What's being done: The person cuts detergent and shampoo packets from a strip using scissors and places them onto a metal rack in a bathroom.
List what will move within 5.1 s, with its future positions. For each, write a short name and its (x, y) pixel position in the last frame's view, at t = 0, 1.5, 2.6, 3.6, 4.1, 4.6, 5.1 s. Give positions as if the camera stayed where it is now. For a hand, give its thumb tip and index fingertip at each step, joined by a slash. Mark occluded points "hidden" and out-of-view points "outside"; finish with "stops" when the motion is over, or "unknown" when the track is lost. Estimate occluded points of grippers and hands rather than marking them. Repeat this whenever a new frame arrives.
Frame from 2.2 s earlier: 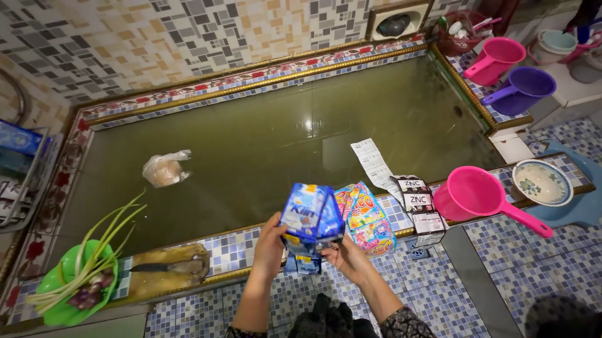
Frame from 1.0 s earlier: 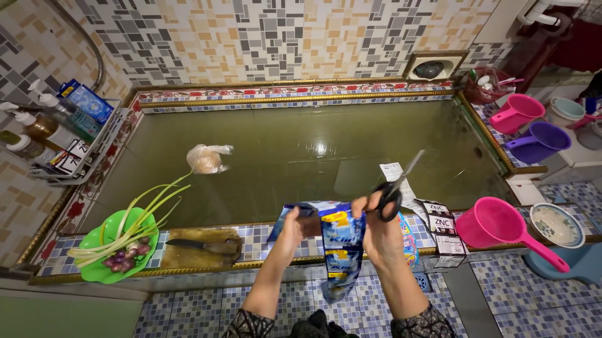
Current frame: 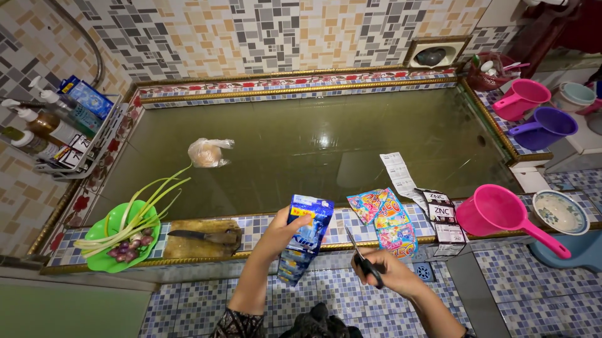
strip of blue detergent sachets: (304, 235) (307, 246) (327, 252) (329, 257) (331, 260) (325, 247) (299, 231)
black-handled scissors: (363, 260) (351, 265) (355, 263) (355, 263) (356, 263) (359, 235) (352, 221)
left hand: (308, 219)/(312, 215) (324, 240)/(322, 215) (337, 252)/(337, 220) (337, 247)/(337, 241) (340, 250)/(340, 246) (331, 221)/(330, 220) (295, 211)/(297, 199)
right hand: (371, 281)/(369, 281) (357, 277)/(362, 288) (360, 270)/(363, 285) (366, 263)/(359, 283) (365, 266)/(359, 283) (350, 243)/(350, 228) (346, 227)/(345, 225)

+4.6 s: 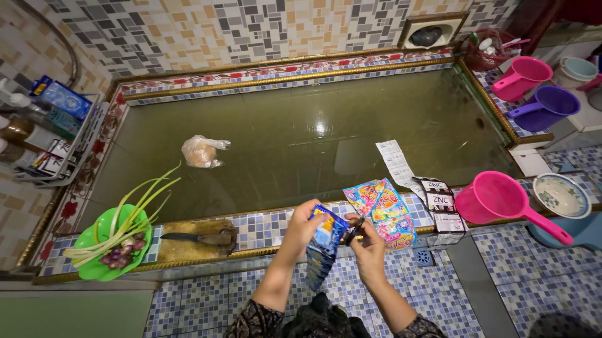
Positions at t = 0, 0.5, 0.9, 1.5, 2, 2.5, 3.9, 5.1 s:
strip of blue detergent sachets: (323, 242) (296, 227) (286, 226) (296, 216) (317, 197) (278, 247) (304, 255) (315, 270)
black-handled scissors: (357, 228) (349, 212) (343, 205) (319, 232) (335, 211) (353, 263) (338, 274) (341, 270)
single blue detergent sachet: (340, 231) (330, 226) (327, 220) stops
left hand: (328, 215)/(327, 215) (290, 207)/(292, 194) (281, 208)/(283, 200) (286, 196)/(289, 193) (312, 226)/(311, 215) (277, 226)/(278, 217) (312, 250)/(313, 239) (329, 262)/(326, 250)
right hand: (347, 237)/(347, 222) (343, 218)/(342, 216) (340, 210)/(344, 205) (305, 239)/(308, 234) (322, 213)/(321, 207) (348, 271)/(353, 272) (341, 283)/(351, 295) (353, 280)/(357, 294)

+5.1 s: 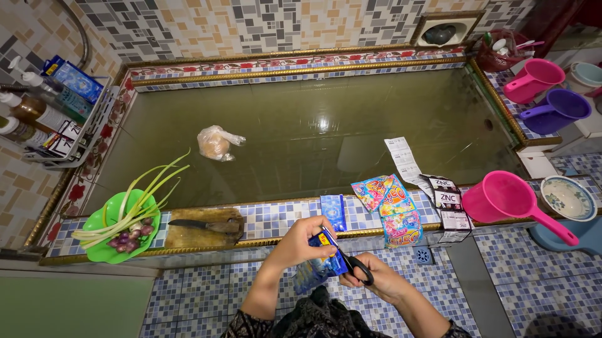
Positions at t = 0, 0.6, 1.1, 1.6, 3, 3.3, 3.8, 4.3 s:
strip of blue detergent sachets: (322, 258) (327, 247) (305, 232) (294, 220) (295, 225) (290, 210) (300, 227) (304, 228)
black-handled scissors: (347, 260) (360, 240) (375, 204) (338, 200) (352, 213) (342, 254) (334, 257) (336, 256)
single blue detergent sachet: hidden (344, 238) (361, 201) (324, 214) (315, 211) stops
left hand: (336, 251)/(333, 239) (334, 230)/(327, 222) (304, 214)/(299, 195) (293, 210)/(287, 196) (296, 220)/(295, 212) (290, 220)/(288, 202) (305, 232)/(307, 212) (309, 233)/(311, 213)
right hand: (359, 269)/(361, 284) (348, 247)/(349, 230) (369, 211)/(370, 203) (335, 206)/(342, 200) (348, 224)/(346, 222) (348, 261)/(348, 272) (344, 267)/(346, 280) (345, 265)/(349, 280)

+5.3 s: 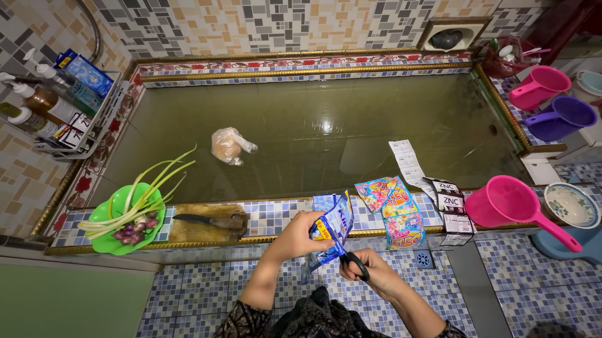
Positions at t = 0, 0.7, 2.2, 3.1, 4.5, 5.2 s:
strip of blue detergent sachets: (330, 233) (325, 249) (322, 241) (277, 222) (304, 234) (318, 229)
black-handled scissors: (347, 256) (350, 255) (355, 240) (330, 200) (359, 235) (348, 257)
single blue detergent sachet: hidden hidden (335, 233) (314, 215) (321, 201) (321, 201)
left hand: (332, 245)/(332, 233) (334, 249)/(337, 229) (322, 223)/(325, 216) (268, 207)/(271, 202) (309, 216)/(307, 206) (324, 228)/(323, 212)
right hand: (349, 264)/(356, 279) (352, 260)/(354, 276) (341, 244)/(346, 234) (327, 207)/(331, 207) (348, 241)/(346, 244) (363, 263)/(356, 280)

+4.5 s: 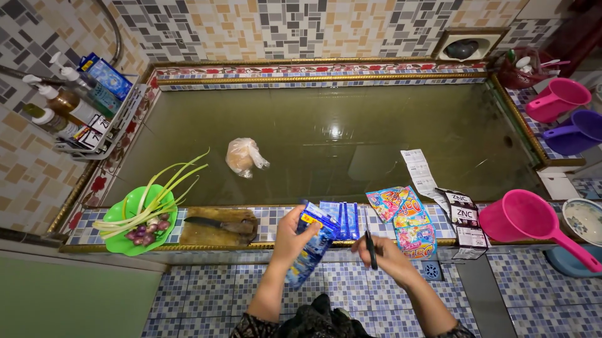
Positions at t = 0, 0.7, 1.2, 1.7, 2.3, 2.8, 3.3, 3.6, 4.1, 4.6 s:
strip of blue detergent sachets: (313, 242) (328, 238) (324, 243) (332, 241) (339, 250) (342, 253) (341, 259) (339, 260) (335, 257) (333, 255)
black-handled scissors: (370, 246) (358, 269) (358, 267) (359, 270) (361, 269) (360, 269) (364, 270) (362, 269) (361, 267) (368, 254)
left hand: (319, 224)/(318, 214) (334, 237)/(334, 221) (335, 237)/(333, 221) (338, 239)/(337, 223) (347, 254)/(347, 227) (348, 259)/(347, 232) (344, 248)/(352, 223) (347, 248)/(352, 242) (342, 243)/(347, 237) (340, 234)/(344, 228)
right hand: (358, 252)/(356, 255) (374, 276)/(366, 292) (368, 276)/(368, 291) (364, 276)/(371, 294) (369, 274)/(370, 293) (357, 272)/(369, 291) (371, 277)/(372, 292) (373, 274)/(370, 292) (367, 274)/(368, 292) (354, 248)/(354, 243)

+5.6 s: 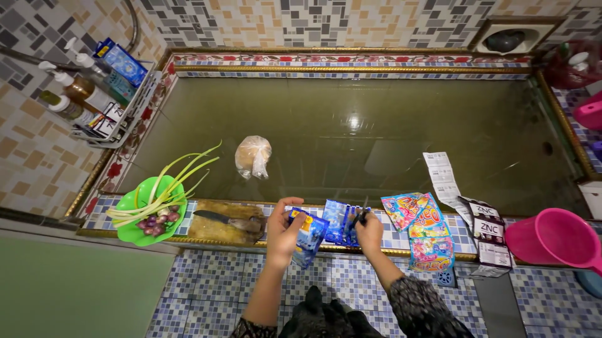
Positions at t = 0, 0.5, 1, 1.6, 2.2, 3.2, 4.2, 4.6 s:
strip of blue detergent sachets: (307, 236) (334, 221) (333, 221) (338, 236) (332, 241) (336, 255) (349, 267) (349, 263)
black-handled scissors: (360, 216) (360, 245) (369, 238) (357, 248) (372, 268) (372, 287) stops
left hand: (305, 215)/(302, 202) (323, 203)/(325, 198) (324, 230)/(326, 223) (337, 230)/(335, 230) (333, 242)/(337, 227) (339, 256)/(347, 230) (354, 277)/(368, 241) (341, 250)/(352, 231)
right hand: (351, 214)/(358, 211) (342, 244)/(346, 246) (356, 250)/(363, 248) (350, 258)/(359, 242) (371, 282)/(365, 279) (378, 304)/(375, 304) (379, 305)/(378, 306) (389, 301)/(383, 305)

